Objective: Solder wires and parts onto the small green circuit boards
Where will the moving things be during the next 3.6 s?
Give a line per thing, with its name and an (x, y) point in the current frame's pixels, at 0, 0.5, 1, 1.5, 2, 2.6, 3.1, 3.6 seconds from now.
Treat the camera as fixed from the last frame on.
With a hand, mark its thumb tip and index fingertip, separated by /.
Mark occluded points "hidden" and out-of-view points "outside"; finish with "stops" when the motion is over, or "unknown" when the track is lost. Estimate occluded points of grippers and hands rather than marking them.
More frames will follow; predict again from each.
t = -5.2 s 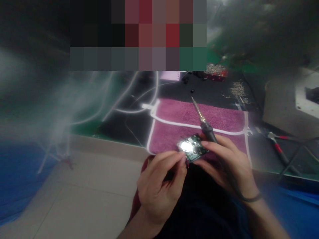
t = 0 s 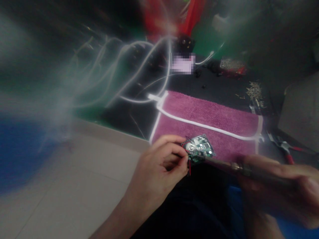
black soldering iron: hidden (245, 136) (228, 140) (227, 140) (226, 141) (224, 141) stops
left hand: (185, 159)/(187, 161) (186, 158)/(188, 162) (183, 174)/(188, 170) (182, 162)/(183, 159) (184, 161)/(191, 156) (185, 160)/(187, 158) (187, 155)/(187, 157) (187, 156)/(186, 158)

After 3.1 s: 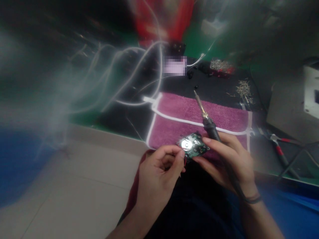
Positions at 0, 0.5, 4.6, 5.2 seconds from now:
left hand: (183, 152)/(183, 155) (183, 153)/(183, 156) (183, 153)/(183, 155) (182, 168)/(187, 165)

